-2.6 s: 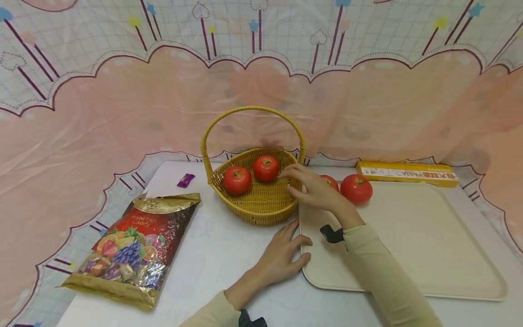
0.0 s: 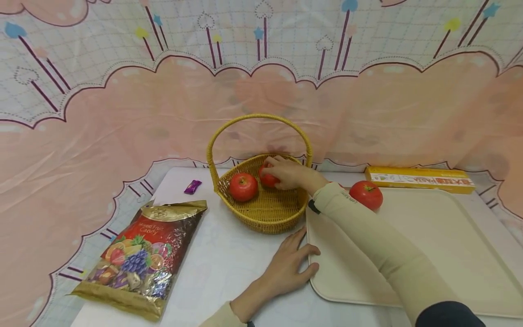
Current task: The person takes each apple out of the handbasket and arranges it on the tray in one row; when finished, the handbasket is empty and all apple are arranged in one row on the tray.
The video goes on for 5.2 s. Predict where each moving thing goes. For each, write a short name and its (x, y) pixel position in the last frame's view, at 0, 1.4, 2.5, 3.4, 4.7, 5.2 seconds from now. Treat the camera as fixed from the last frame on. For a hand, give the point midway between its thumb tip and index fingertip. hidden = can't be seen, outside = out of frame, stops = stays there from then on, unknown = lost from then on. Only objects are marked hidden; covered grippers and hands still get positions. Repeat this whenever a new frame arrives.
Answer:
red apple: (270, 176) (272, 192) (274, 189) (281, 189) (296, 189) (302, 194)
right hand: (262, 182) (259, 198) (261, 192) (266, 192) (280, 193) (286, 198)

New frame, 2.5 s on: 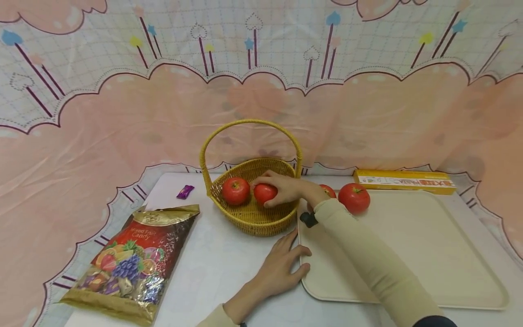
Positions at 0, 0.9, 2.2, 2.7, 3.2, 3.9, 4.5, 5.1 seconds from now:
red apple: (266, 193) (273, 192) (287, 191) (292, 196) (299, 199) (317, 197) (327, 194) (336, 190)
right hand: (253, 195) (258, 195) (271, 195) (277, 200) (284, 204) (303, 198) (313, 194) (323, 189)

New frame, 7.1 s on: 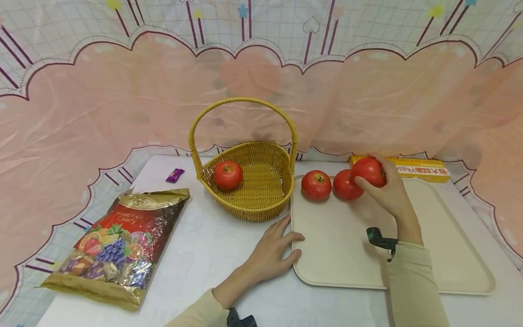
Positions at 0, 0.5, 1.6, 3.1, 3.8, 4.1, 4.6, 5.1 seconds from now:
red apple: (368, 174) (372, 174) (379, 177) (378, 183) stops
right hand: (357, 165) (361, 166) (368, 169) (369, 179) (369, 179) (371, 176) (373, 170) (369, 169)

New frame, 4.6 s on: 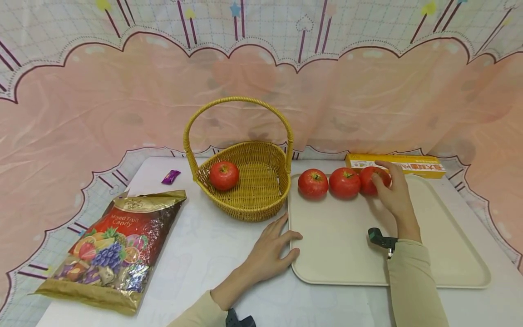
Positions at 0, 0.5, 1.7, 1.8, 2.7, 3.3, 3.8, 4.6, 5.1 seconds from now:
right hand: (369, 168) (365, 167) (346, 168) (342, 168) (287, 177) (269, 172) (256, 169) (239, 171) (229, 170)

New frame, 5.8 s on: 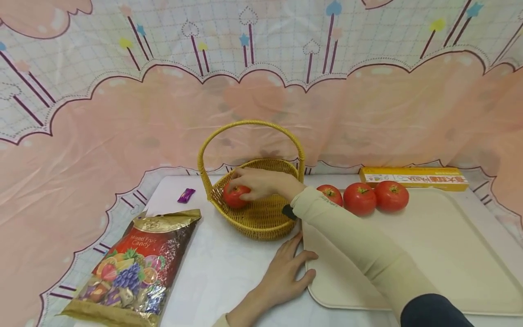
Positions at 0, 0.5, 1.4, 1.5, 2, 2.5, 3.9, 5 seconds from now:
red apple: (237, 194) (235, 195) (238, 200) (237, 200) (240, 199) (242, 198) (258, 195) (270, 195)
right hand: (229, 196) (226, 201) (227, 206) (227, 206) (226, 203) (229, 202) (244, 197) (256, 198)

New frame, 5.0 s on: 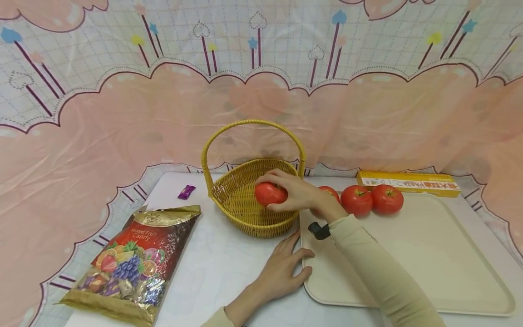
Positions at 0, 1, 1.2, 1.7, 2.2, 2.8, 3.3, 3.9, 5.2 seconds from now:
red apple: (270, 193) (282, 195) (285, 196) (294, 199) (305, 203) (316, 204) (325, 200) (338, 200) (361, 188)
right hand: (257, 195) (268, 197) (272, 197) (282, 202) (295, 205) (304, 205) (315, 200) (329, 197) (349, 185)

